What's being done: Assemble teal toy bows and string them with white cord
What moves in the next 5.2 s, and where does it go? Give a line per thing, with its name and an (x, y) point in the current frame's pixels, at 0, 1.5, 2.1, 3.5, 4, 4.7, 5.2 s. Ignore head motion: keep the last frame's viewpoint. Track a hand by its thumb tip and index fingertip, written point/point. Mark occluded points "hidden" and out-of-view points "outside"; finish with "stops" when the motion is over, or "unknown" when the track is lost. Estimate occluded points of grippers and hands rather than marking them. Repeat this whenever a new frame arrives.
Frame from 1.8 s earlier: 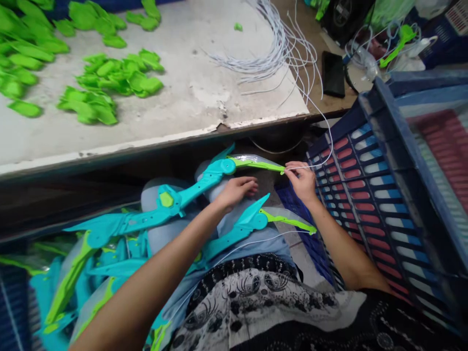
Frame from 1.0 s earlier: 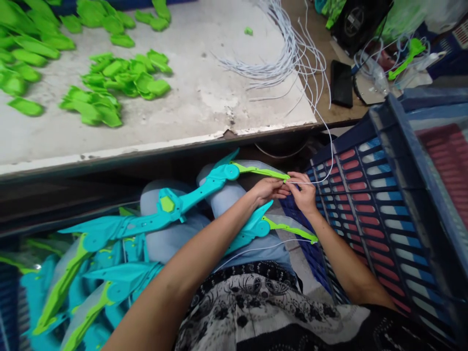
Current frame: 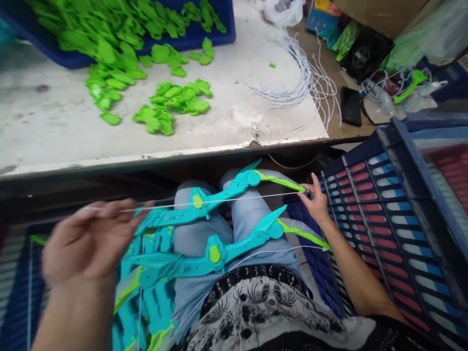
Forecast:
teal and green toy bow: (197, 204) (232, 195) (224, 197) (186, 211) (184, 214) (202, 211) (211, 210)
white cord: (219, 201) outside outside hidden hidden hidden outside
left hand: (111, 204)/(100, 218) outside/(2, 242) outside outside outside outside/(23, 230) outside/(10, 299)
right hand: (298, 192)/(310, 172) (197, 202)/(182, 197) (175, 206)/(167, 198) outside outside outside (45, 242)/(54, 247)

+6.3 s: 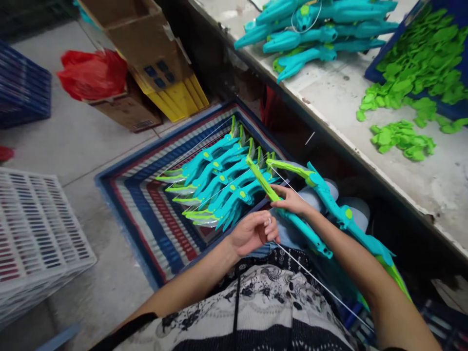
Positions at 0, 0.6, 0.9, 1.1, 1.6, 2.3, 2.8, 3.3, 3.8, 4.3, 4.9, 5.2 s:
teal and green toy bow: (322, 249) (324, 257) (324, 256) (325, 256) (318, 261) (310, 254) (326, 245) (324, 248) (324, 250) (320, 259) stops
white cord: (322, 226) (322, 226) (322, 226) (322, 226) (322, 226) (322, 226) (322, 226) (322, 226) (322, 226) (322, 226) (322, 226) (341, 231)
white cord: (314, 278) (302, 255) (299, 245) (299, 244) (302, 256) (300, 249) (316, 243) (318, 252) (323, 251) (316, 263) (294, 268) (302, 282)
left hand: (270, 218)/(265, 227) (260, 177)/(259, 180) (261, 164)/(262, 167) (261, 163)/(262, 168) (261, 169)/(259, 161) (258, 166)/(260, 164) (263, 148)/(261, 152) (272, 157)/(266, 161) (267, 154)/(267, 157) (273, 164)/(270, 168) (244, 204)/(248, 203) (303, 242)/(314, 242)
right hand: (270, 206)/(264, 186) (274, 210)/(267, 191) (273, 209)/(266, 191) (273, 209)/(266, 191) (267, 209)/(263, 190) (287, 131)/(288, 138) (257, 169)/(255, 175) (269, 156)/(261, 156) (269, 155)/(263, 158) (273, 162)/(271, 169) (324, 206)/(332, 196) (338, 217)/(337, 205)

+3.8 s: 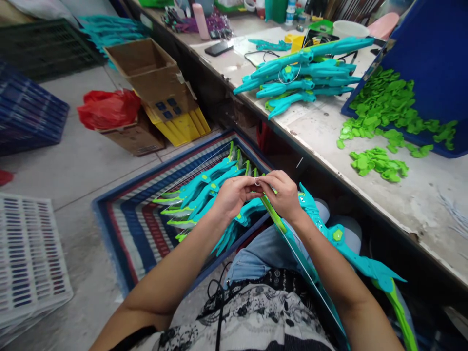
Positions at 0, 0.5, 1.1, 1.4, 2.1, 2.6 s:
teal and green toy bow: (336, 238) (336, 238) (340, 244) (343, 242) (318, 243) (210, 204)
teal and green toy bow: (311, 271) (310, 281) (312, 285) (315, 284) (309, 250) (206, 208)
white cord: (318, 256) (318, 256) (318, 256) (334, 253) (346, 229) (205, 183)
white cord: (306, 271) (302, 284) (287, 293) (296, 309) (349, 247) (198, 188)
left hand: (258, 181)/(259, 183) (264, 189)/(262, 192) (238, 226)/(242, 225) (297, 265)/(308, 265) (301, 226)/(307, 222) (206, 210)/(203, 205)
right hand: (261, 181)/(256, 184) (264, 188)/(263, 193) (315, 226)/(322, 216) (331, 237)/(329, 224) (341, 221)/(337, 221) (335, 213)/(335, 212)

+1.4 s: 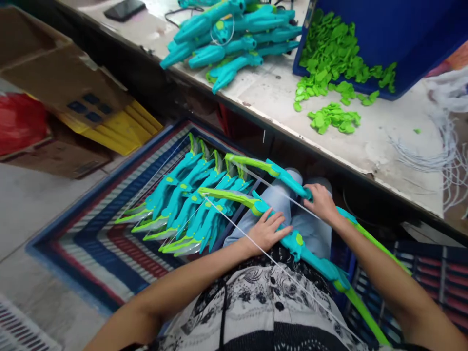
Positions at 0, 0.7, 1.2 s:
teal and green toy bow: (318, 200) (295, 208) (180, 204)
teal and green toy bow: (297, 243) (287, 216) (175, 210)
white cord: (307, 211) (314, 187) (166, 185)
white cord: (282, 269) (319, 201) (156, 191)
left hand: (280, 233)/(290, 229) (277, 197)/(282, 192) (177, 212)/(172, 207)
right hand: (307, 199)/(303, 189) (310, 181)/(309, 183) (300, 174)/(302, 174)

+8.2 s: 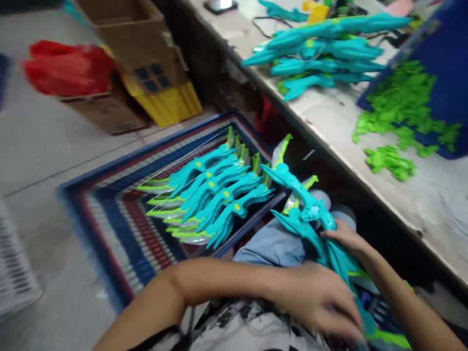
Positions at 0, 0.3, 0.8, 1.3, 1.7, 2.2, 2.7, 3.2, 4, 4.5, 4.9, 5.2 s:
teal and green toy bow: (316, 211) (353, 214) (365, 236) (350, 236) (345, 236) (353, 236) (370, 249) outside (364, 262) stops
teal and green toy bow: (316, 242) (316, 242) (327, 266) (326, 264) (323, 263) (325, 265) (328, 261) outside (328, 214) (341, 217) (328, 217) (321, 214)
right hand: (322, 232)/(318, 223) (348, 233)/(342, 224) (354, 248)/(345, 236) (344, 249)/(338, 232) (341, 244)/(340, 229) (349, 242)/(345, 226) (361, 253)/(353, 233) outside (379, 279)/(395, 273) (395, 291)/(403, 280) (394, 273)/(401, 260) (387, 262)/(395, 251)

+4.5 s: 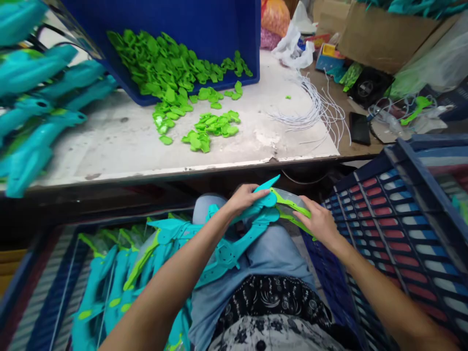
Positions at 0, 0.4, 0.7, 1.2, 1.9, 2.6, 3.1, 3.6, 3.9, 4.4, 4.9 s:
teal and green toy bow: (225, 255) (225, 255) (225, 255) (225, 255) (225, 255) (225, 255) (225, 255) (225, 255) (225, 255) (225, 255) (238, 264)
teal and green toy bow: (214, 218) (210, 226) (210, 226) (212, 225) (215, 237) (218, 237) (223, 235) (221, 223) (219, 220) (229, 216) (233, 212)
left hand: (272, 191)/(267, 196) (263, 188)/(258, 194) (262, 185)/(259, 192) (265, 188)/(260, 196) (262, 186)/(262, 194) (267, 189)/(260, 195) (276, 204)/(264, 196) (277, 213)/(272, 198) (276, 205)/(271, 192) (228, 221)/(222, 206) (229, 228)/(225, 215)
right hand: (297, 212)/(297, 197) (290, 198)/(288, 184) (285, 193)/(284, 179) (287, 197)/(291, 181) (285, 195)/(289, 179) (289, 196)/(291, 181) (289, 198)/(291, 185) (293, 211)/(294, 198) (292, 214)/(294, 207) (297, 206)/(298, 198) (272, 262)/(268, 247)

